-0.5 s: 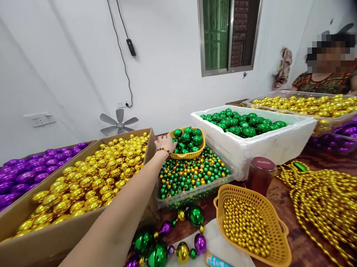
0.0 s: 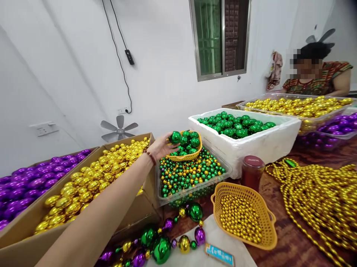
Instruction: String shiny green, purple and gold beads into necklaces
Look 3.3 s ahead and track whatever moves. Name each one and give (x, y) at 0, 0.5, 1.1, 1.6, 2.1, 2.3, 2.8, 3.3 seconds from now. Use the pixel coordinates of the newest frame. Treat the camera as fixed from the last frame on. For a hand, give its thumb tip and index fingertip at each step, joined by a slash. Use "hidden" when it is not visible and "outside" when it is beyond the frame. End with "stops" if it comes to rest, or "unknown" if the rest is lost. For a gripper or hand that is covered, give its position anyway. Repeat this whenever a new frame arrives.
large green bead: (176, 138) outside outside outside outside outside hidden hidden
left hand: (173, 133)/(176, 136) outside outside outside outside outside unknown

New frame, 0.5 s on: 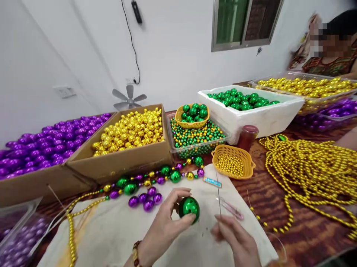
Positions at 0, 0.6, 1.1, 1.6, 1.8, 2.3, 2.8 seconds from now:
long beading needle: (219, 197) (196, 194) (187, 244) (179, 252) (180, 252) (178, 254) (175, 257)
large green bead: (189, 210) (184, 232) (159, 212) (155, 212) (159, 218) (161, 234) (153, 230)
left hand: (191, 212)/(191, 196) (188, 245)/(181, 218) (155, 218)/(152, 200) (146, 214)/(148, 197) (152, 223)/(153, 203) (154, 245)/(154, 216) (141, 240)/(143, 214)
right hand: (218, 218)/(212, 216) (195, 212)/(193, 209) outside outside outside unknown

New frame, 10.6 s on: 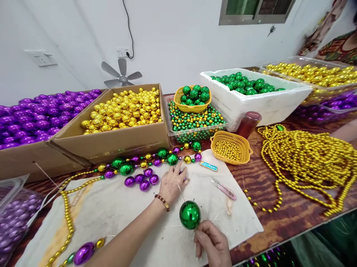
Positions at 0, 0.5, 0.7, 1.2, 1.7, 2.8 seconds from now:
long beading needle: (182, 196) (185, 199) (180, 199) (178, 200) (177, 202) (221, 201)
large green bead: (190, 214) (191, 214) (189, 219) (188, 220) (189, 222) (188, 247)
left hand: (187, 179)/(187, 169) (166, 183)/(166, 172) (161, 183)/(167, 177) (164, 184)/(170, 176) (163, 186)/(168, 180) (203, 226)/(208, 227)
right hand: (199, 229)/(198, 240) (200, 229)/(199, 241) (199, 233)/(198, 245) (198, 234)/(198, 247) (199, 236)/(201, 250) (219, 202)/(218, 199)

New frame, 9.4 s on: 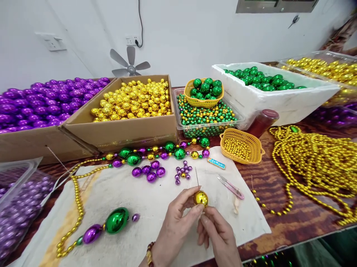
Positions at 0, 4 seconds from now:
left hand: (201, 206)/(201, 188) (193, 191)/(196, 190)

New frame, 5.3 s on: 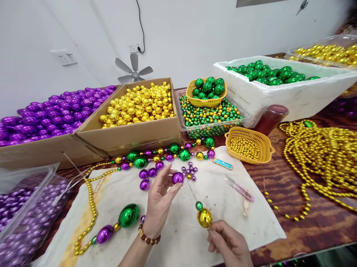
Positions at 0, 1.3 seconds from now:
long beading needle: (194, 194) (188, 200)
large gold bead: (204, 217) (200, 225)
small green bead: (199, 205) (195, 214)
left hand: (181, 183)/(173, 165) (172, 180)/(171, 170)
right hand: (212, 228)/(210, 240) (209, 237)/(206, 249)

